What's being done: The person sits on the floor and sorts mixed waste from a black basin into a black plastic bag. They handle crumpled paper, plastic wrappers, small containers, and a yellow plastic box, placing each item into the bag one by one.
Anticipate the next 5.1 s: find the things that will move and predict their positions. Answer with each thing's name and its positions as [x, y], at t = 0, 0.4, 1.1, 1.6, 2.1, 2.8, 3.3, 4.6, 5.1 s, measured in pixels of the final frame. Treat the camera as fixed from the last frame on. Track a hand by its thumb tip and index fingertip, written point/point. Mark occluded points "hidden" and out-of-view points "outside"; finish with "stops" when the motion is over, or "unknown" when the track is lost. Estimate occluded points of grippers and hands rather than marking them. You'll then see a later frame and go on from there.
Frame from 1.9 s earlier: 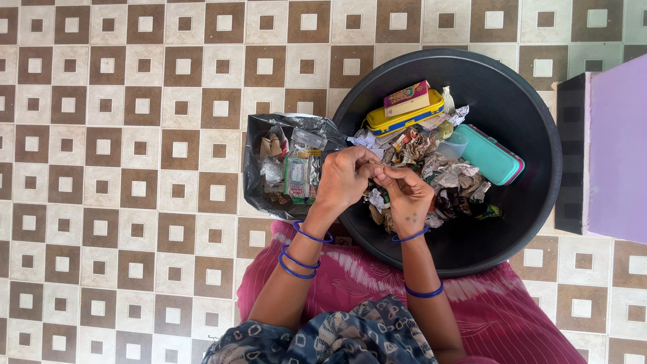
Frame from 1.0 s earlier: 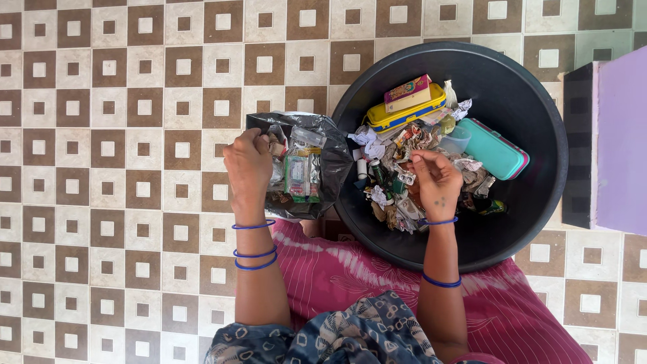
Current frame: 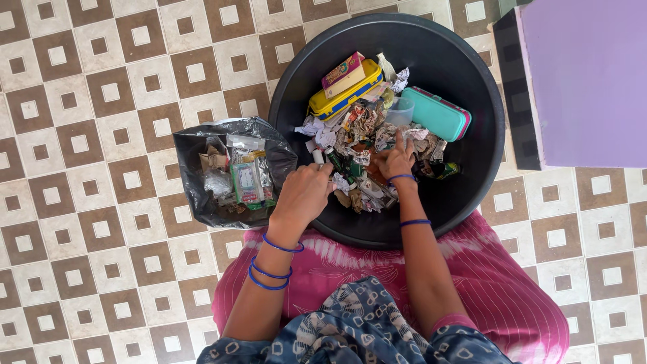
crumpled newspaper piece: [387, 139] [386, 137] [338, 157] [304, 163] [298, 159] [327, 160] [325, 166] [316, 173] [261, 172]
left hand: [334, 186]/[328, 170] [341, 186]/[335, 167] [349, 151]/[328, 155] [303, 136]/[304, 165] [304, 147]/[298, 139] [331, 159]/[334, 148] [308, 138]/[326, 176] [286, 138]/[321, 149] [164, 134]/[185, 131]
right hand: [374, 160]/[373, 154] [376, 147]/[380, 142] [328, 178]/[335, 163] [313, 175]/[316, 148] [315, 186]/[313, 169] [333, 168]/[346, 137] [332, 178]/[338, 151] [322, 178]/[310, 165] [269, 177]/[267, 169]

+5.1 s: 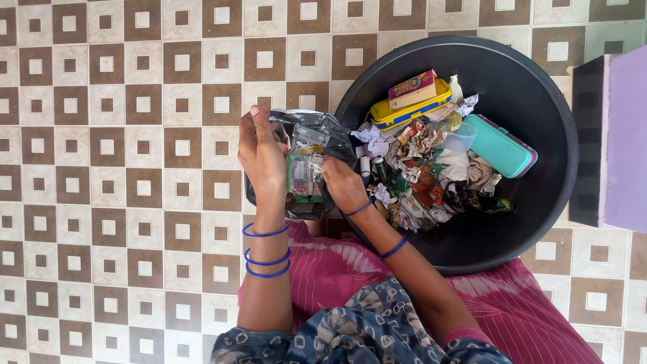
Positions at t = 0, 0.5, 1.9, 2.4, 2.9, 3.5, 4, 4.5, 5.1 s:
black plastic bag: [300, 164] [300, 164] [300, 164] [293, 177] [314, 171] [313, 171] [308, 164] stops
pink and cream carton: [412, 89] [412, 89] [411, 92] [279, 158] [281, 145] stops
crumpled newspaper piece: [318, 164] [305, 146] hidden hidden [317, 154] stops
left hand: [254, 110]/[267, 110] [278, 109]/[284, 114] [335, 159]/[321, 153] [251, 158]/[247, 154] [277, 170]/[275, 167] [277, 166]/[271, 168] [352, 176]/[350, 162] [403, 215]/[404, 195] [402, 213]/[402, 198]
right hand: [324, 171]/[325, 163] [313, 160]/[312, 153] [433, 97]/[437, 91] [302, 169]/[302, 158] [273, 175]/[267, 159] [282, 165]/[280, 137] [376, 180]/[379, 168] [387, 151]/[390, 142] [388, 102]/[398, 93]

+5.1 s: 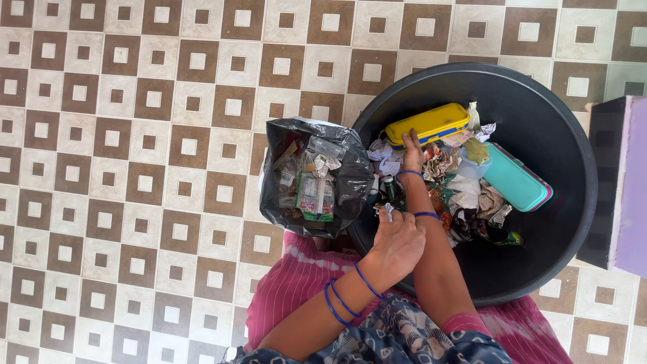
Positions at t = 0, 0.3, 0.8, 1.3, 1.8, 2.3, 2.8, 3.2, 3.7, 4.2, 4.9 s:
black plastic bag: [315, 177] [315, 177] [325, 183] [326, 188] [314, 181] [320, 190] [321, 205] [321, 190] [323, 176] [326, 179] [322, 171]
yellow plastic box with blue clips: [428, 124] [423, 159] [420, 159] [340, 214] [334, 202] [325, 194] [321, 207] [325, 191] [323, 166] [324, 158] [320, 159]
left hand: [411, 239]/[411, 223] [408, 229]/[409, 212] [301, 168]/[298, 152] [296, 175]/[293, 160] [305, 187]/[309, 165] [296, 181]/[295, 158] [290, 187]/[294, 176] [298, 188]/[296, 173] [295, 182]/[295, 163] [288, 177]/[291, 159] [289, 174]/[288, 157]
right hand: [405, 124]/[415, 115] [423, 172]/[430, 169] [447, 194]/[472, 170] [358, 239]/[363, 215] [330, 228]/[327, 206] [303, 205]/[300, 200] [306, 223]/[300, 205] [308, 211]/[305, 190] [304, 177]/[300, 166] [311, 178]/[308, 164] [313, 175]/[309, 149]

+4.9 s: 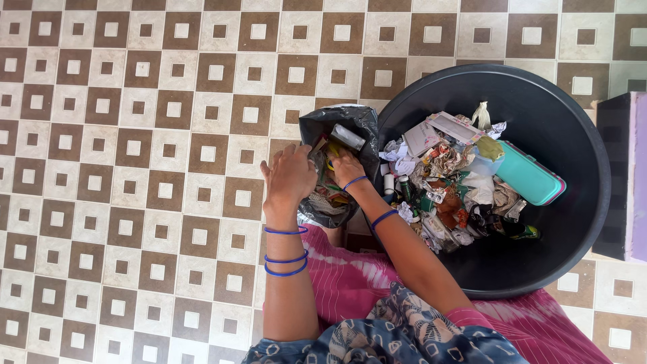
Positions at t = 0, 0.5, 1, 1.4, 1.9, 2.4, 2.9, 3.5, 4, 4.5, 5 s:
black plastic bag: [339, 164] [335, 162] [339, 167] [344, 165] [341, 172] [329, 178] [321, 204] [313, 210] [316, 213] [330, 218] [332, 218]
yellow plastic box with blue clips: [336, 154] [335, 155] [334, 164] [338, 163] [336, 171] [328, 182] [319, 193] [321, 196] [326, 191] [331, 186] [331, 186]
left hand: [309, 163]/[307, 148] [304, 160]/[295, 147] [319, 188]/[314, 179] [310, 200]/[304, 194] [299, 199]/[293, 196] [358, 174]/[360, 141] [354, 191]/[351, 191] [362, 202]/[356, 194] [354, 218]/[343, 193] [305, 228]/[298, 203] [303, 223]/[305, 195]
right hand: [329, 169]/[324, 144] [321, 200]/[309, 159] [308, 182]/[307, 164] [312, 193]/[309, 178] [357, 149]/[363, 152] [374, 167]/[379, 171] [389, 195]/[388, 201] [374, 222]/[384, 231] [388, 216]/[396, 223] [393, 211]/[399, 216] [389, 205]/[397, 200]

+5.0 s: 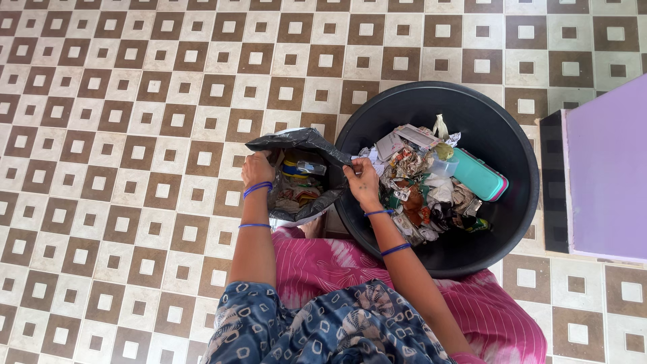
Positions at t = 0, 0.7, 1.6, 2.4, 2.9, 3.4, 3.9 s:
black plastic bag: [298, 176] [295, 172] [282, 151] stops
black printed lanyard strap: [442, 215] [442, 215] [442, 215] [432, 194] [429, 187] [436, 167] [455, 161]
left hand: [269, 160]/[272, 141] [312, 141]/[305, 132] [400, 198]/[398, 195] [453, 198]/[449, 189] [441, 178]/[442, 179] [422, 148]/[424, 147] [480, 183]/[460, 146]
right hand: [345, 167]/[352, 164] [397, 198]/[403, 188] [480, 174]/[478, 159] [504, 168]/[500, 150] [470, 191]/[485, 148] [462, 172]/[459, 167] [490, 133]/[467, 147]

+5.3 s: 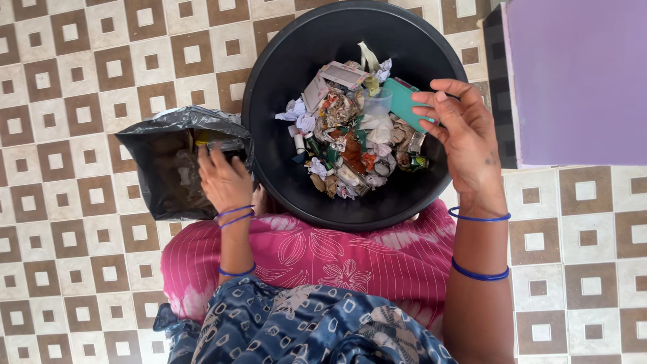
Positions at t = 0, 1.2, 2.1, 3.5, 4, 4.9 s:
green plastic wrapper: [418, 162] [440, 165] [431, 180] [420, 175] [412, 169] [402, 174]
left hand: [237, 159]/[218, 143] [425, 173]/[424, 156] [365, 136]/[372, 128] [369, 159]/[379, 155] [376, 159]/[367, 126] [374, 161]/[367, 145]
right hand: [439, 95]/[433, 87] [469, 146]/[488, 124] [409, 173]/[413, 155] [416, 144]/[409, 149] [405, 152]/[399, 143] [394, 152]/[389, 149]

